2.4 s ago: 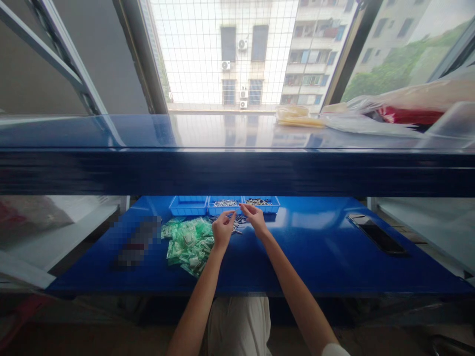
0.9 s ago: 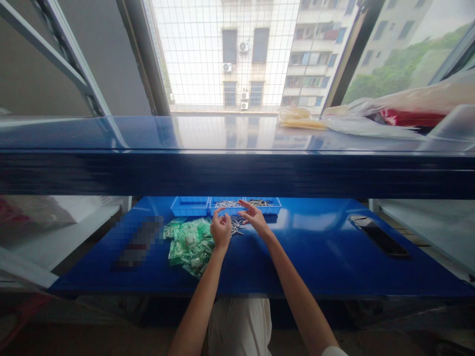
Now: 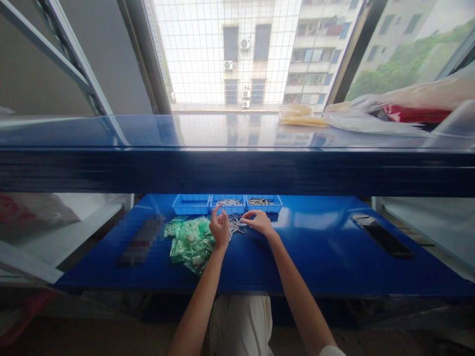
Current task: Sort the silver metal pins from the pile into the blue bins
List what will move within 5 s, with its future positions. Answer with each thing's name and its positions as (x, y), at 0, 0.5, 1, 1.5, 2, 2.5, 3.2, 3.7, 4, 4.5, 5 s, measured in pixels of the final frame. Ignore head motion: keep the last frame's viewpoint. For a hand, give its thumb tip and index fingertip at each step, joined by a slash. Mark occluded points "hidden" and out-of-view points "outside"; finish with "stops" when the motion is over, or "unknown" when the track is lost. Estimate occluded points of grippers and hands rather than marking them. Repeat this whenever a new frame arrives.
silver metal pin: (240, 221) (242, 210) (241, 209) (237, 213) (232, 213) (247, 205) hidden hidden hidden hidden hidden
left hand: (225, 210)/(223, 205) (240, 214)/(241, 213) (238, 214)/(238, 213) (237, 213)/(236, 212) (232, 210)/(231, 210) (226, 208)/(227, 207) (222, 210)/(224, 207) (223, 210)/(226, 207) (224, 210)/(226, 208) stops
right hand: (242, 219)/(242, 220) (243, 209)/(240, 208) (243, 207)/(240, 208) (238, 214)/(235, 214) (236, 214)/(234, 217) (246, 203)/(244, 204) (238, 216)/(239, 212) (236, 225)/(238, 219) (236, 219)/(237, 220) (237, 214)/(236, 217) (237, 212)/(236, 216)

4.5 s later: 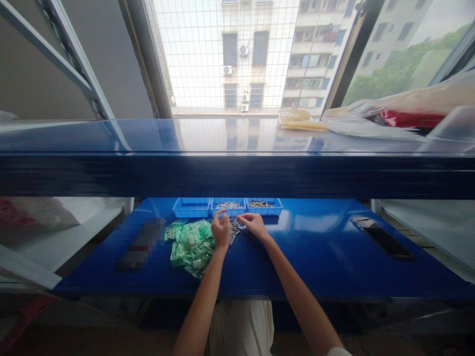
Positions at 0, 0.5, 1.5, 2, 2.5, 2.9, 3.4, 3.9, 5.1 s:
silver metal pin: (237, 219) (237, 217) (237, 214) (243, 214) (241, 214) (240, 216) (244, 205) (241, 209) hidden
left hand: (226, 214)/(228, 211) (228, 213)/(228, 211) (236, 213)/(235, 215) (242, 217)/(242, 220) (238, 216)/(237, 215) (240, 216)/(240, 215) (234, 213)/(233, 212) (238, 217)/(240, 215) (246, 246)/(248, 255)
right hand: (238, 217)/(237, 220) (238, 215)/(236, 219) (239, 214)/(236, 213) (242, 211)/(240, 211) (241, 211)/(240, 215) (238, 214)/(237, 223) (244, 205)/(243, 206) (241, 209)/(240, 209) (242, 220)/(239, 225)

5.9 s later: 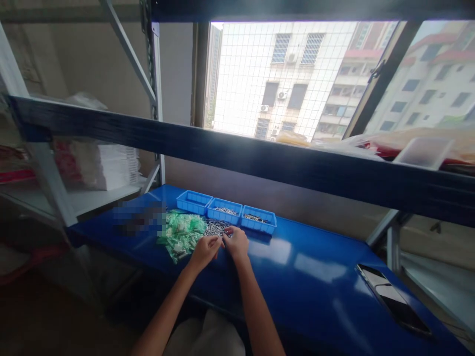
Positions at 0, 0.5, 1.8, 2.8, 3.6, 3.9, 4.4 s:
left hand: (222, 238)/(224, 249) (222, 238)/(225, 249) (217, 236)/(220, 229) (216, 234)/(218, 234) (214, 232)/(216, 231) (214, 232)/(214, 232) (220, 236)/(220, 237)
right hand: (226, 234)/(224, 231) (229, 233)/(229, 231) (227, 226)/(229, 223) (220, 230)/(222, 222) (221, 230)/(223, 218) stops

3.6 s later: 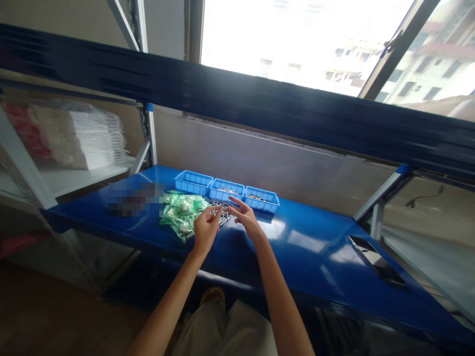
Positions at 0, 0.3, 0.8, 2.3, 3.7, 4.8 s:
silver metal pin: (224, 209) (223, 210) (228, 214) (239, 218) (235, 219) (229, 219)
left hand: (223, 211)/(223, 210) (223, 210)/(222, 211) (229, 214)/(227, 216) (238, 225)/(236, 226) (235, 223)/(234, 234) (231, 218)/(231, 220)
right hand: (229, 209)/(229, 198) (229, 209)/(230, 197) (229, 208)/(228, 197) (255, 201)/(257, 197) (242, 199)/(245, 188) (246, 199)/(240, 201)

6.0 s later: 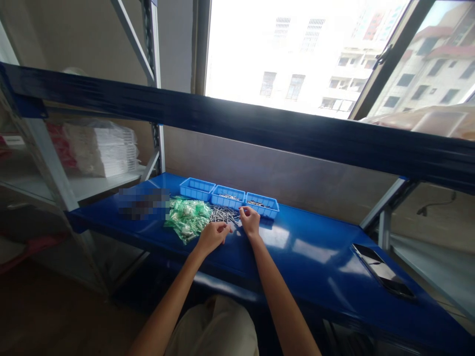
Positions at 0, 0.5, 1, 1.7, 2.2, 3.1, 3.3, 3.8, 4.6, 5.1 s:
silver metal pin: (232, 228) (227, 217) (227, 218) (227, 213) (226, 214) (226, 213) (236, 204) (238, 191) hidden hidden
left hand: (231, 225)/(232, 234) (229, 219)/(228, 215) (228, 219)/(227, 222) (227, 218)/(226, 218) (227, 219)/(226, 217) (226, 218)/(226, 214) (218, 213)/(220, 210) (226, 217)/(229, 212) stops
right hand: (241, 207)/(239, 209) (244, 203)/(238, 203) (230, 207)/(226, 204) (228, 207)/(224, 212) (225, 209)/(220, 216) (224, 210)/(220, 216) (236, 202)/(232, 207) (241, 198)/(240, 193) (232, 220)/(233, 221) (230, 221)/(235, 219)

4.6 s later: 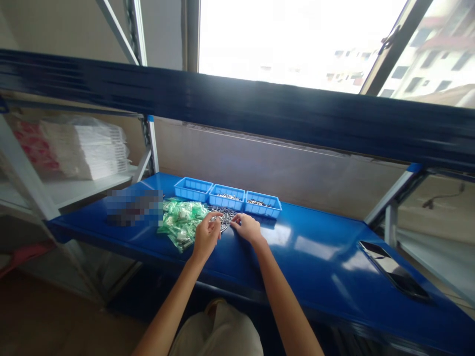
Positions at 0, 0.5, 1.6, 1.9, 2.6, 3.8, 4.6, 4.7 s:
silver metal pin: hidden (228, 223) (225, 218) (226, 218) (222, 218) (240, 211) (251, 228) (250, 231)
left hand: (221, 219)/(224, 215) (222, 219)/(224, 216) (228, 222)/(228, 222) (230, 224)/(229, 226) (221, 219)/(221, 221) (221, 217)/(221, 228) (235, 230)/(231, 234) (233, 230)/(230, 231)
right hand: (232, 222)/(233, 223) (230, 223)/(234, 221) (225, 213)/(221, 215) (224, 214)/(222, 215) (223, 215)/(221, 222) (240, 209)/(238, 211) (253, 223)/(250, 222) (252, 227)/(250, 224)

